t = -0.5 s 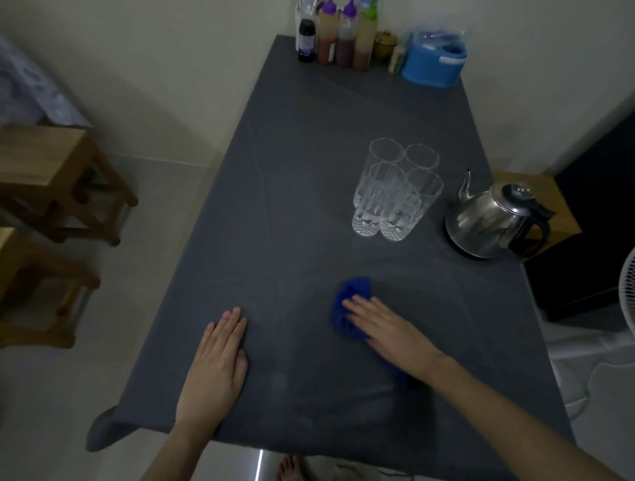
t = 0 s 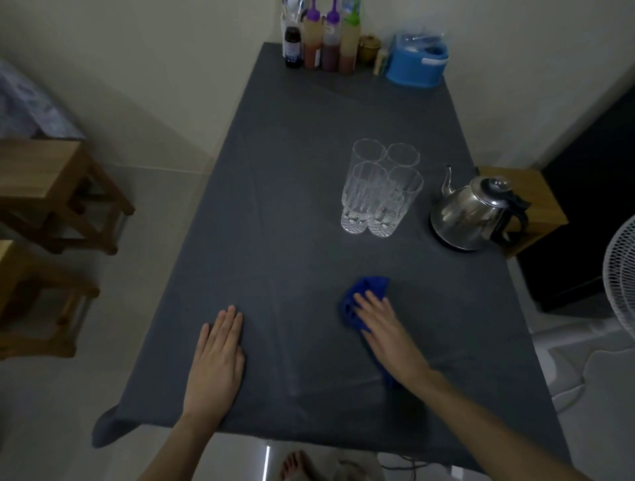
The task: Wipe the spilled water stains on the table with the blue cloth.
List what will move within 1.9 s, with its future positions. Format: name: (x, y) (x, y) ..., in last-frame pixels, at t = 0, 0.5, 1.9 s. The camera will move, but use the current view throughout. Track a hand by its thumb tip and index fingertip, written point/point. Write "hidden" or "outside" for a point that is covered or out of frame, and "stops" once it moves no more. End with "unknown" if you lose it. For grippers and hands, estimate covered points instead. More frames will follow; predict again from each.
blue cloth: (364, 303) (389, 316) (453, 313)
left hand: (238, 345)/(236, 316) (286, 343)/(276, 313) (356, 317)/(345, 294)
right hand: (365, 327)/(358, 309) (402, 350)/(384, 325) (451, 355)/(449, 323)

